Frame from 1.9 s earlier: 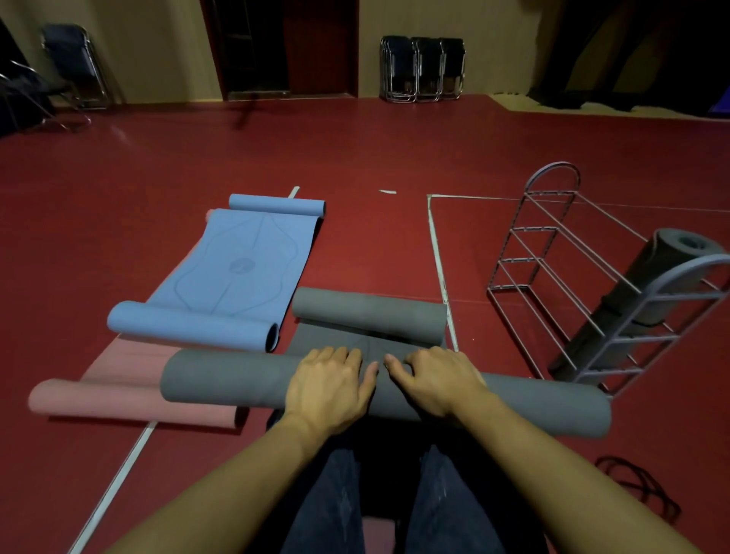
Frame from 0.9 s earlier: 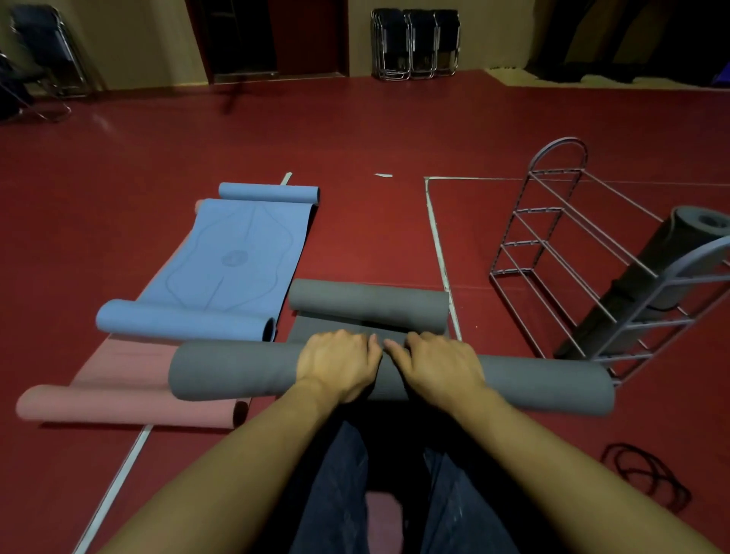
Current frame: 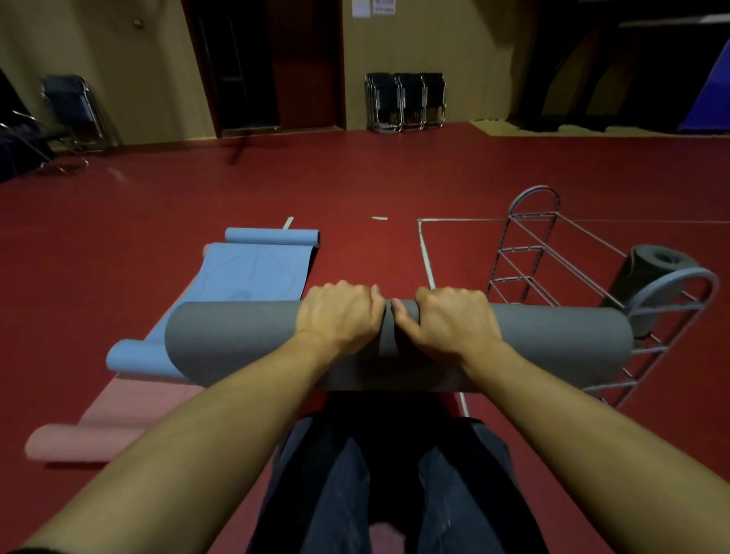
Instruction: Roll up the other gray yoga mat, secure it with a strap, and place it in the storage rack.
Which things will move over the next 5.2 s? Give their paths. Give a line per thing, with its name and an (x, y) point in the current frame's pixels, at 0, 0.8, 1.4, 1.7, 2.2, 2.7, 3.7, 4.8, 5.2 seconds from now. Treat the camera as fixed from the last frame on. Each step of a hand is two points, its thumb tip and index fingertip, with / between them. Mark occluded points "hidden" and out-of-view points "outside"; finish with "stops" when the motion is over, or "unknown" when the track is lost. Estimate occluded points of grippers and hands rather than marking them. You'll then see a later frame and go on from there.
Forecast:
gray yoga mat: (390, 340) (388, 483) outside outside (390, 528) (394, 487) (387, 443) (390, 414) (389, 404)
left hand: (378, 282)/(359, 300) (359, 413)/(350, 413) (379, 497)/(357, 516) (390, 526)/(361, 524) (371, 464)/(360, 491) (378, 452)/(360, 470) (365, 397)/(356, 412) (377, 381)/(360, 372) (376, 370)/(354, 375)
right hand: (391, 304)/(422, 306) (383, 423)/(430, 419) (390, 515)/(422, 521) (392, 492)/(423, 510) (405, 495)/(433, 513) (399, 434)/(424, 452) (401, 406)/(422, 424) (397, 383)/(420, 392) (398, 379)/(417, 372)

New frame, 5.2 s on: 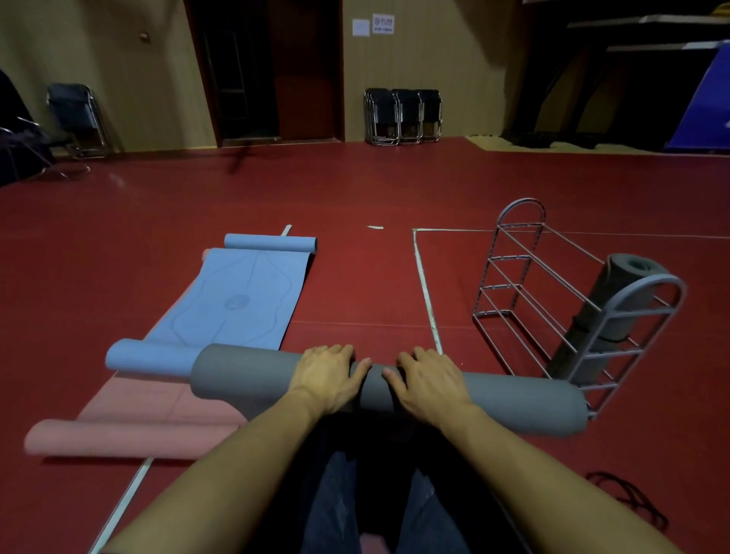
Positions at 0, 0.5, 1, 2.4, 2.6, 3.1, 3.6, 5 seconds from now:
gray yoga mat: (379, 390) (377, 382) (375, 382) (375, 394) (375, 396) (375, 398) (373, 404) (379, 304)
left hand: (367, 359)/(347, 364) (365, 341)/(348, 355) (364, 334)/(350, 352) (370, 369)/(346, 381) (370, 370)/(347, 381) (370, 374)/(346, 386) (363, 416)/(351, 396) (359, 323)/(333, 280)
right hand: (386, 366)/(404, 361) (385, 351)/(405, 366) (378, 351)/(402, 357) (378, 370)/(405, 377) (377, 372)/(402, 372) (377, 372)/(403, 379) (375, 386)/(404, 389) (397, 323)/(414, 270)

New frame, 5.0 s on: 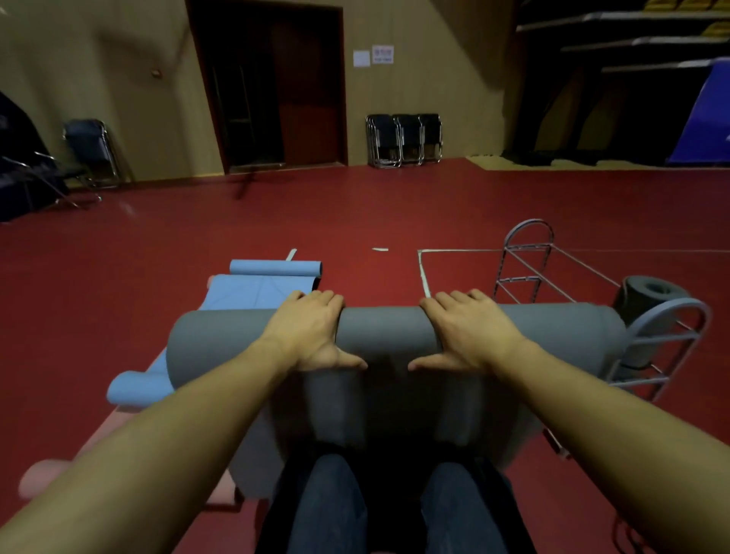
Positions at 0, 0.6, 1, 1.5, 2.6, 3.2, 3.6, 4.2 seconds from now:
gray yoga mat: (388, 343) (401, 454) (401, 527) outside (385, 517) (388, 494) (388, 480) (391, 451)
left hand: (367, 365)/(338, 317) (370, 481)/(338, 433) outside/(344, 505) outside/(349, 540) (380, 476)/(359, 466) (380, 484)/(375, 430) (379, 444)/(352, 425) (382, 443)/(357, 418)
right hand: (408, 365)/(424, 305) (438, 494)/(459, 431) outside/(441, 518) outside/(438, 546) (415, 551)/(407, 485) (411, 477)/(409, 439) (402, 486)/(424, 444) (407, 425)/(427, 417)

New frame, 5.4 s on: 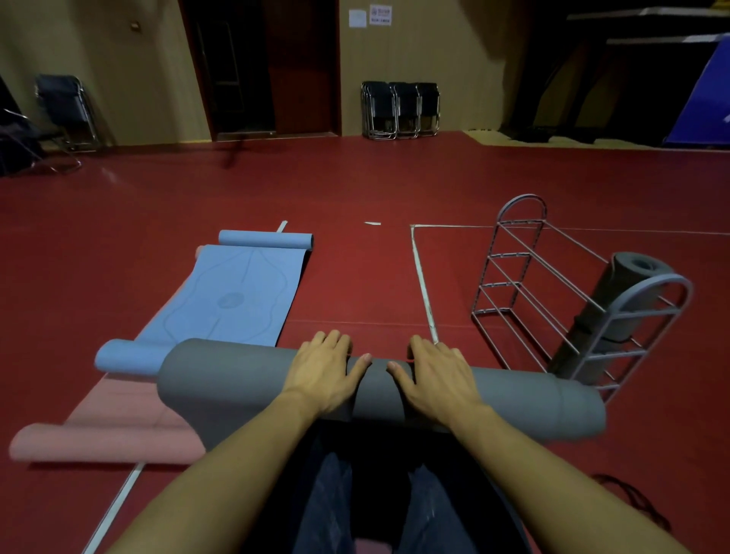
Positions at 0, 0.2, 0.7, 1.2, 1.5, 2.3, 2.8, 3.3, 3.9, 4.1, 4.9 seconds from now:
gray yoga mat: (380, 391) (379, 389) (378, 384) (374, 385) (377, 383) (378, 361) (398, 285) (412, 364) (397, 475) (398, 476) (385, 508)
left hand: (366, 352)/(346, 355) (366, 349)/(345, 357) (367, 343)/(347, 356) (371, 361)/(347, 360) (367, 399)/(347, 365) (362, 389)/(348, 338) (379, 304)/(363, 233) (388, 397)/(368, 313) (372, 536)/(360, 428) (371, 540)/(360, 436) (377, 519)/(357, 459)
right hand: (392, 361)/(414, 361) (391, 358)/(412, 360) (388, 357)/(409, 355) (377, 378)/(409, 363) (386, 403)/(408, 364) (390, 380)/(410, 335) (415, 294)/(442, 234) (440, 387)/(457, 317) (429, 526)/(442, 445) (427, 529)/(440, 450) (423, 549)/(429, 476)

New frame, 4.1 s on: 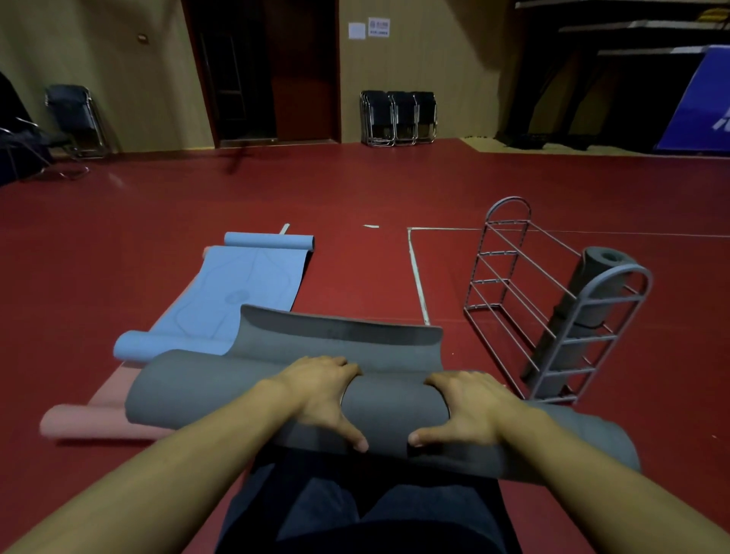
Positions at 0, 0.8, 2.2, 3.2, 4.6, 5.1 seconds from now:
gray yoga mat: (388, 409) (378, 430) (378, 397) (384, 376) (386, 349) (386, 349)
left hand: (366, 449)/(358, 383) (371, 432)/(356, 400) (378, 371)/(355, 368) (381, 364)/(361, 345) (382, 368)/(371, 321) (383, 376)/(374, 320)
right hand: (409, 439)/(422, 394) (405, 448)/(413, 413) (391, 402)/(408, 372) (403, 366)/(421, 364) (397, 342)/(419, 330) (393, 348)/(415, 329)

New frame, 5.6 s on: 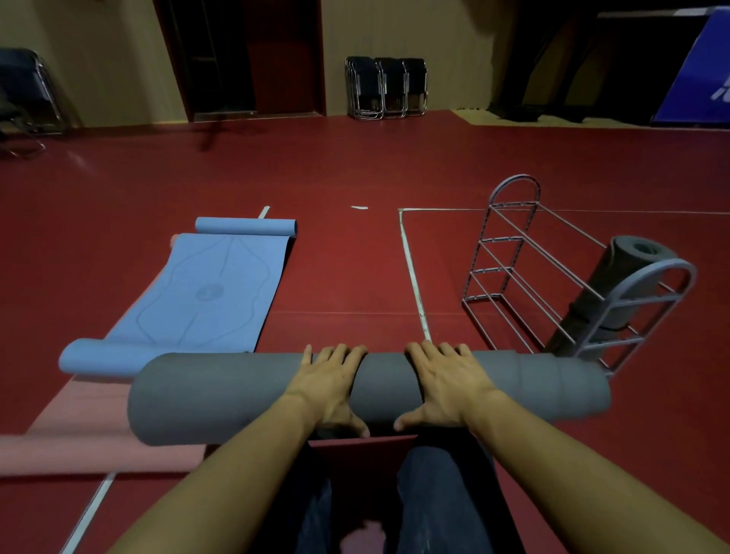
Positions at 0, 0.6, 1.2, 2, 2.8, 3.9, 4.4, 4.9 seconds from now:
gray yoga mat: (376, 391) (377, 379) (383, 408) (379, 494) (372, 455) (370, 419) (370, 411) (372, 411)
left hand: (370, 434)/(364, 348) (369, 415)/(358, 335) (359, 463)/(364, 357) (357, 548)/(372, 438) (371, 425)/(368, 379) (389, 385)/(362, 356) (389, 363)/(369, 335) (390, 360)/(372, 359)
right hand: (394, 424)/(411, 351) (397, 409)/(411, 339) (412, 458)/(428, 363) (420, 549)/(419, 458) (416, 426)/(412, 394) (391, 392)/(422, 362) (392, 387)/(415, 361) (401, 457)/(398, 353)

